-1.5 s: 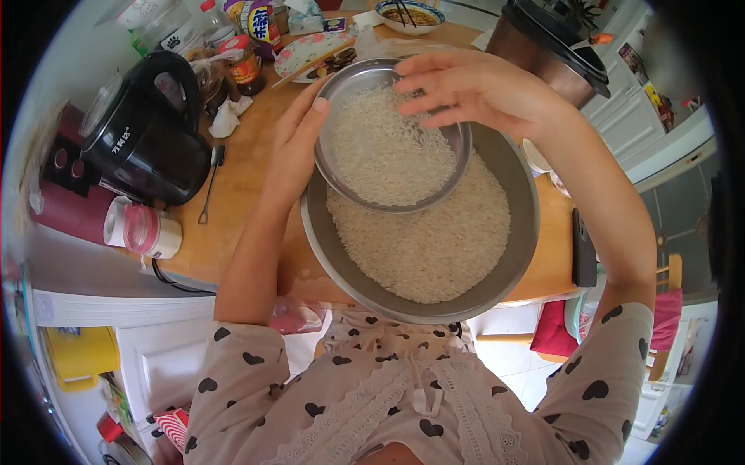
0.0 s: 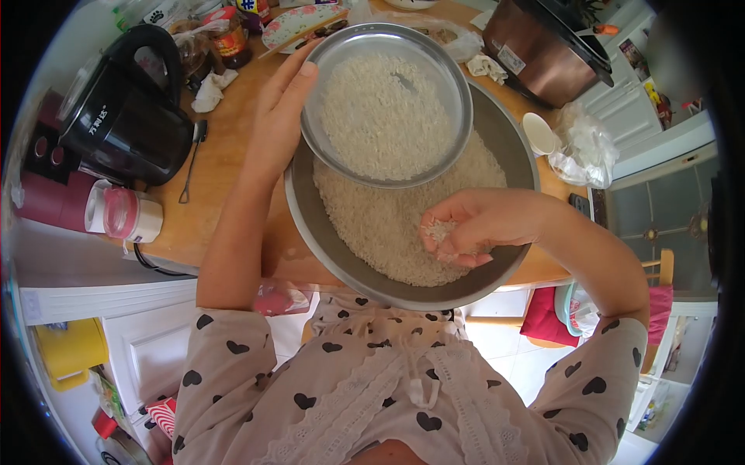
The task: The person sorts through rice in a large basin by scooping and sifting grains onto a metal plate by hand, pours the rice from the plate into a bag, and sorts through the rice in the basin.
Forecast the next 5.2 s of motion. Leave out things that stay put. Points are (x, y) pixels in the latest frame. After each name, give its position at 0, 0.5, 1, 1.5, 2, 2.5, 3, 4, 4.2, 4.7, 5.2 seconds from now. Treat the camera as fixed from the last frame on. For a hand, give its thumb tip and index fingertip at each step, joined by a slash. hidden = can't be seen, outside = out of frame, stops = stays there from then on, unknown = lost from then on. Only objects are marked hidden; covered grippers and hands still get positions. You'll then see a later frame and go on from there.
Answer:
right hand: (448, 258)/(433, 262) (421, 30)/(391, 35) (519, 122)/(496, 121) (461, 249)/(461, 197) (405, 272)/(403, 263) (392, 119)/(375, 130) (487, 84)/(453, 90) (436, 275)/(417, 257) (460, 260)/(426, 253) (465, 246)/(438, 231) (487, 194)/(467, 180)

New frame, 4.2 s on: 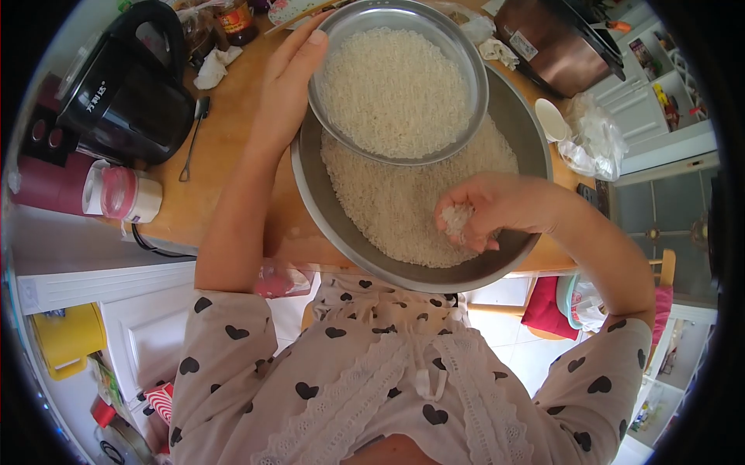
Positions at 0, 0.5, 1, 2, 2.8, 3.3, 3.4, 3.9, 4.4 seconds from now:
right hand: (473, 242)/(438, 234) (479, 227)/(450, 212) (500, 176)/(479, 161) (460, 244)/(459, 220) (462, 145)/(456, 159) (440, 22)/(419, 35) (428, 24)/(403, 34) outside (518, 122)/(499, 126)

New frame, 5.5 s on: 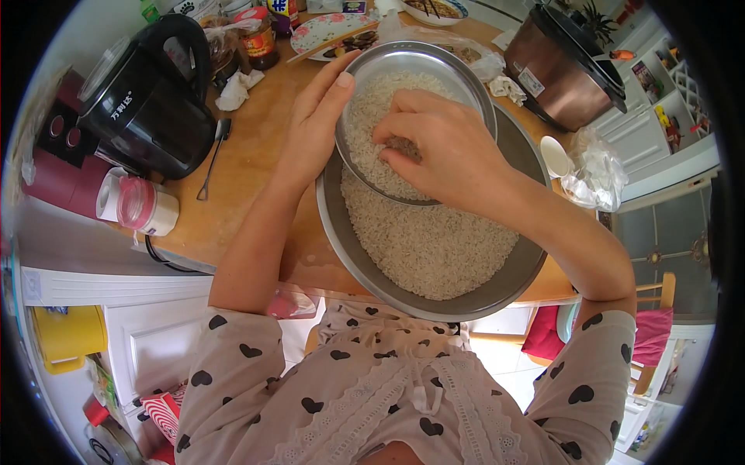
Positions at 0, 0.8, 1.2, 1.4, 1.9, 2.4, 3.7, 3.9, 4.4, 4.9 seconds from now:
right hand: (394, 152)/(392, 144) (401, 161)/(396, 153) (410, 159)/(407, 153) (439, 151)/(432, 149) (558, 138)/(535, 125) (573, 135)/(556, 116) (463, 151)/(426, 121) (414, 207)/(372, 174) (482, 89)/(444, 58) (485, 185)/(455, 184)

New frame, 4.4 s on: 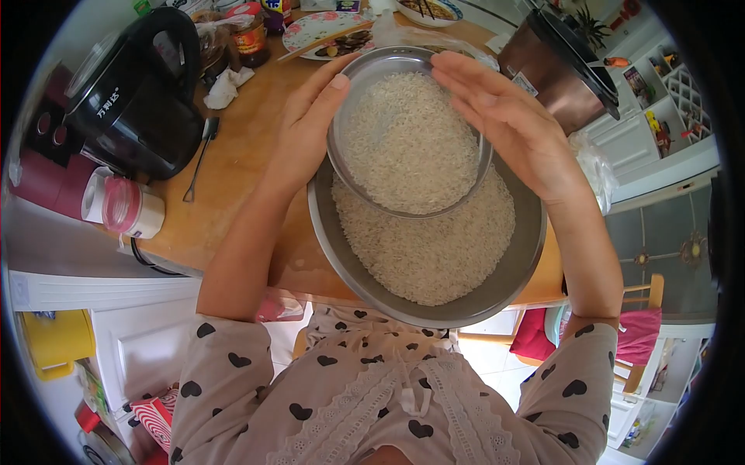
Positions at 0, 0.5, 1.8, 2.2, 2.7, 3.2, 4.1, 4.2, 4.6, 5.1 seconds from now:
round metal plate: (409, 131) (410, 129) (409, 133) (413, 128) (467, 128) (477, 151) (469, 155) (470, 156) (473, 161) (475, 164)
left hand: (343, 73)/(360, 58) (343, 71)/(360, 57) (343, 76)/(363, 57) (346, 74)/(361, 58) (407, 144)/(402, 110) (430, 135)/(461, 106) (433, 147)/(460, 160) (435, 175)/(462, 192) (443, 160)/(475, 167) (463, 134)/(495, 139)
right hand: (484, 96)/(444, 61) (483, 192)/(453, 191) (396, 135)/(367, 109) (515, 108)/(499, 92) (533, 127)/(508, 116) (550, 139)/(527, 120) (543, 138)/(521, 122) unknown

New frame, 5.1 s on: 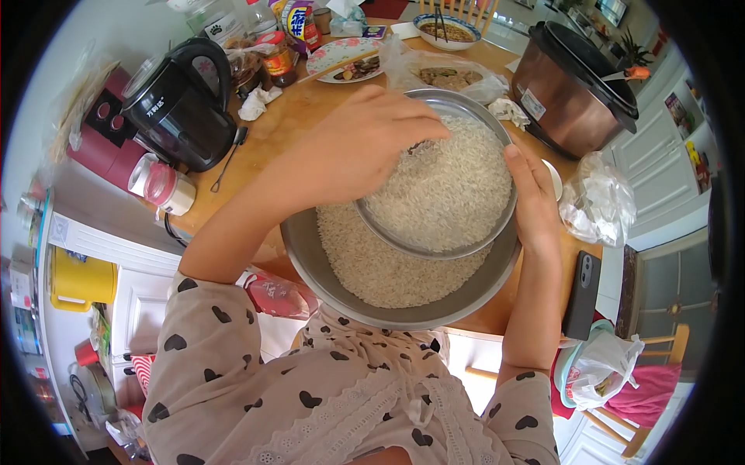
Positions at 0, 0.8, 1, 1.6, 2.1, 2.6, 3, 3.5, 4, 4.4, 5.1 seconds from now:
left hand: (394, 139)/(428, 141) (412, 145)/(442, 145) (457, 175)/(478, 173) (456, 232)/(489, 232) (437, 225)/(466, 226) (429, 232)/(454, 233) (407, 259)/(448, 262) (419, 144)/(447, 129) (372, 263)/(422, 253) (428, 204)/(467, 194) (356, 224)/(387, 213)

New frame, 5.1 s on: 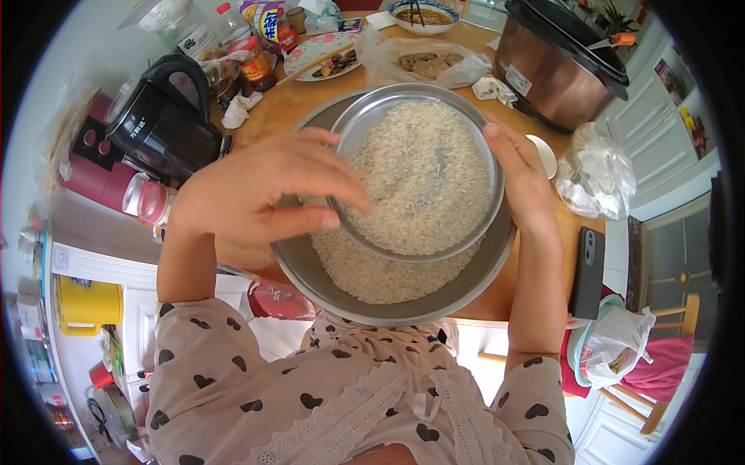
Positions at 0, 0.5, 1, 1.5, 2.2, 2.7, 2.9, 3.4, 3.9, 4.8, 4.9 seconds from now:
left hand: (332, 223)/(364, 208) (359, 130)/(387, 115) (373, 178)/(402, 173) (417, 238)/(449, 228) (439, 171)/(471, 147) (391, 255)/(411, 249) (414, 173)/(438, 156) (402, 154)/(434, 129) (418, 188)/(462, 161) (325, 228)/(352, 246) (356, 238)/(391, 248)

